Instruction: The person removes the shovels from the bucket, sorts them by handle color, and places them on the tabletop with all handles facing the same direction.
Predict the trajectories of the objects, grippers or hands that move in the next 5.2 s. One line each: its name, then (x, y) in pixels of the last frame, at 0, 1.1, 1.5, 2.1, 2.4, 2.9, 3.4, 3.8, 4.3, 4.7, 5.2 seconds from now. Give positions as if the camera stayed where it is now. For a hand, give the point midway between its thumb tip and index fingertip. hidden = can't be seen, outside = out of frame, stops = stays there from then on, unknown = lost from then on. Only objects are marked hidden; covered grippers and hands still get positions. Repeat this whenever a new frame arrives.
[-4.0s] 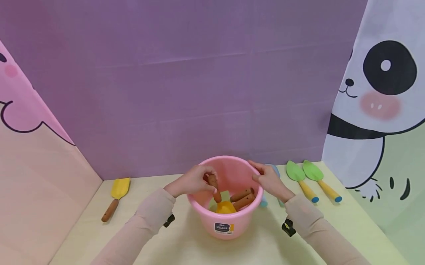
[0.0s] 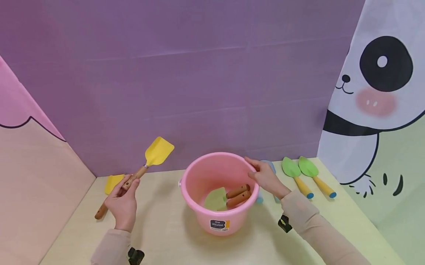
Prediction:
yellow shovel with wooden handle: (145, 167) (128, 193) (126, 196) (122, 197) (124, 196) stops
left hand: (130, 175) (117, 195) (114, 199) (112, 200) (115, 201) (117, 203) (117, 204) (117, 203) (115, 194) (127, 181) (151, 166)

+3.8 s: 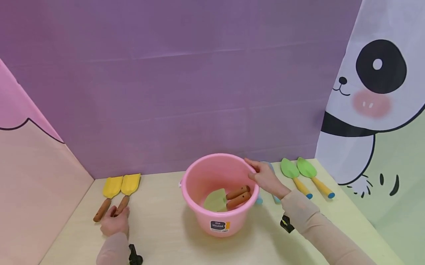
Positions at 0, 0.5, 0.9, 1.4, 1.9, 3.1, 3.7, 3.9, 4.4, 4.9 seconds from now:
pale green shovel with wooden handle: (226, 197) (226, 197) (226, 197) (226, 197) (226, 197) (226, 197) (226, 197) (226, 197) (246, 197) (245, 197)
left hand: (117, 204) (115, 195) (127, 182) (151, 167) (180, 170) (231, 194) (241, 189) (241, 192) (240, 195) (239, 195)

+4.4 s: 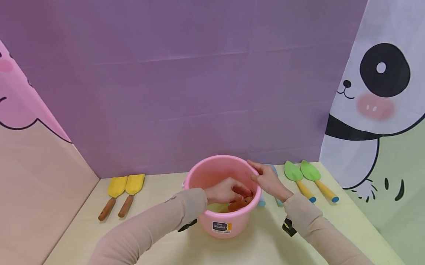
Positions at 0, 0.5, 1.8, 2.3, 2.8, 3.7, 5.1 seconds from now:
pale green shovel with wooden handle: (238, 195) (237, 196) (229, 202) (214, 201) (211, 201) (208, 190) (150, 168)
left hand: (242, 196) (240, 196) (225, 186) (211, 185) (210, 194) (203, 188) (139, 175)

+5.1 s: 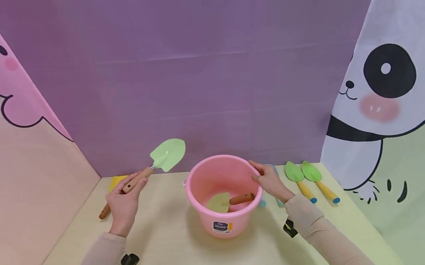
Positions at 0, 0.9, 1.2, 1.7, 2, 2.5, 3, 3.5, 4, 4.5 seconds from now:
pale green shovel with wooden handle: (153, 167) (152, 192) (154, 190) (158, 192) (154, 193) (148, 195) (150, 193) stops
left hand: (139, 174) (143, 194) (145, 192) (146, 193) (142, 195) stops

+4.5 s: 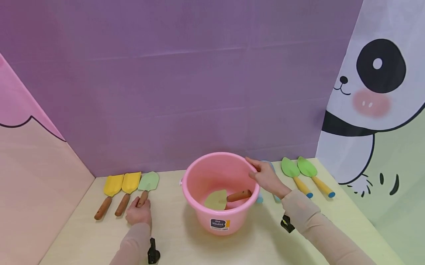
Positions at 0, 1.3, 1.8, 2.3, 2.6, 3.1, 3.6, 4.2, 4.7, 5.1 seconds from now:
left hand: (139, 196) (139, 193) (146, 177) (174, 165) (193, 169) (218, 180) unknown

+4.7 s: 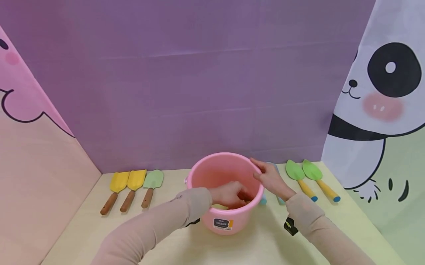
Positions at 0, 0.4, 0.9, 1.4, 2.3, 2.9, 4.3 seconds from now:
pale green shovel with wooden handle: (230, 203) (229, 204) (231, 198) (231, 193) (234, 197) (230, 199) (225, 192)
left hand: (246, 203) (241, 210) (241, 189) (235, 179) (225, 181) (224, 192) (217, 189)

